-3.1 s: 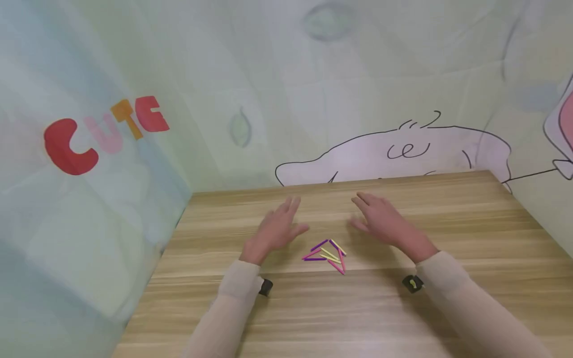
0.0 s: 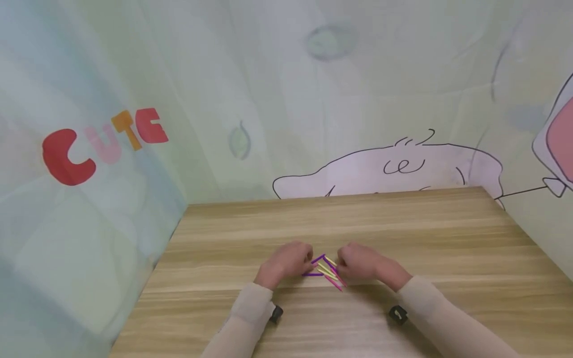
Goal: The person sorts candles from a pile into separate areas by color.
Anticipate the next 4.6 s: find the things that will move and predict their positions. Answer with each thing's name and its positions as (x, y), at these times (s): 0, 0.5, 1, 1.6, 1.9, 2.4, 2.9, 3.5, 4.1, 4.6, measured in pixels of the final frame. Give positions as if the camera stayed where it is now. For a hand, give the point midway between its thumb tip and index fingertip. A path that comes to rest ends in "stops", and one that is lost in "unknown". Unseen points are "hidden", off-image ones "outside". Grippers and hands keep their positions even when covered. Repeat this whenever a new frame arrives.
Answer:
yellow candle: (332, 262) (333, 258) (333, 248) (332, 239) (330, 234) (329, 231) stops
right hand: (329, 268) (330, 264) (330, 253) (330, 243) (327, 239) (327, 235) (328, 233) (326, 231) (325, 231) (320, 236)

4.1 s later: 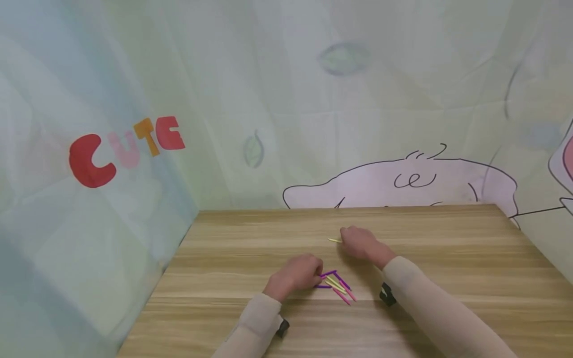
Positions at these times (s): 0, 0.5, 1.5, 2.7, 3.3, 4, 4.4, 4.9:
right hand: (334, 241) (329, 246) (326, 279) (330, 283) (328, 282) (325, 284) stops

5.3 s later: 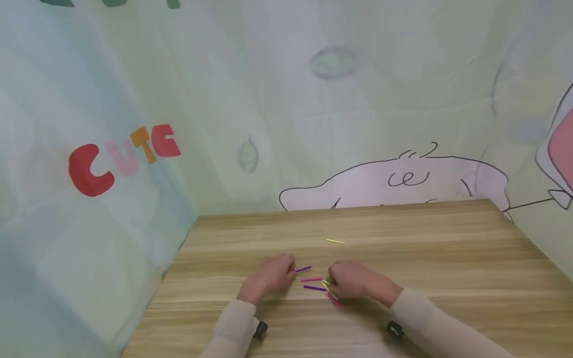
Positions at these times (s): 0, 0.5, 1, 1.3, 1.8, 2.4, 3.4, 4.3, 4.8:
purple candle: (303, 270) (286, 270) (281, 273) stops
left hand: (283, 272) (269, 273) (263, 275) (262, 276) (263, 276) (276, 269) (297, 271) (305, 281) (305, 283)

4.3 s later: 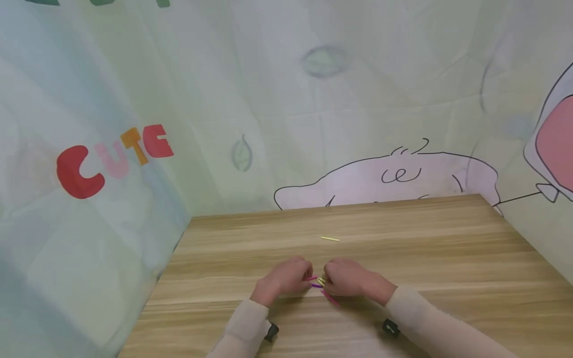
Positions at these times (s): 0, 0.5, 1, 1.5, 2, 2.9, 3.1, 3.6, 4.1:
yellow candle: (323, 281) (323, 281) (324, 281) (324, 277) (325, 268) (330, 248) (330, 245) (328, 241) (328, 240)
right hand: (320, 283) (319, 284) (320, 284) (319, 281) (322, 272) (324, 249) (325, 247) (324, 243) (323, 242)

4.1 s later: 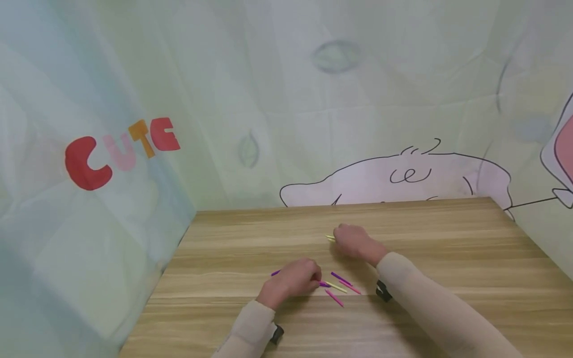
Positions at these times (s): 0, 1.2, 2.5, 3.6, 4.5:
right hand: (328, 241) (326, 239) (320, 261) (327, 283) (328, 288)

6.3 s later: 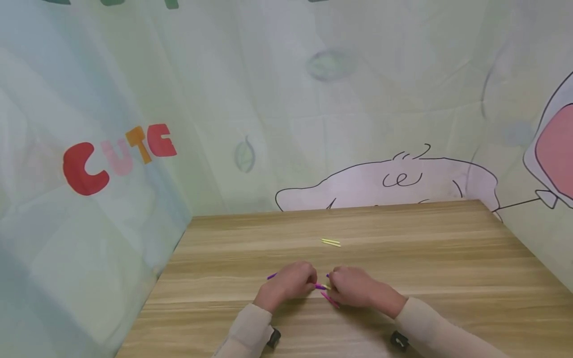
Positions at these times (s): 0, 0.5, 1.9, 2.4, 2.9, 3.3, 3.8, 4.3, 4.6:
yellow candle: (328, 287) (328, 287) (329, 274) (330, 269) (330, 270) (330, 267) (332, 263) (333, 258) (333, 255)
right hand: (322, 290) (322, 291) (325, 277) (324, 274) (324, 273) (324, 272) (327, 266) (328, 260) (328, 257)

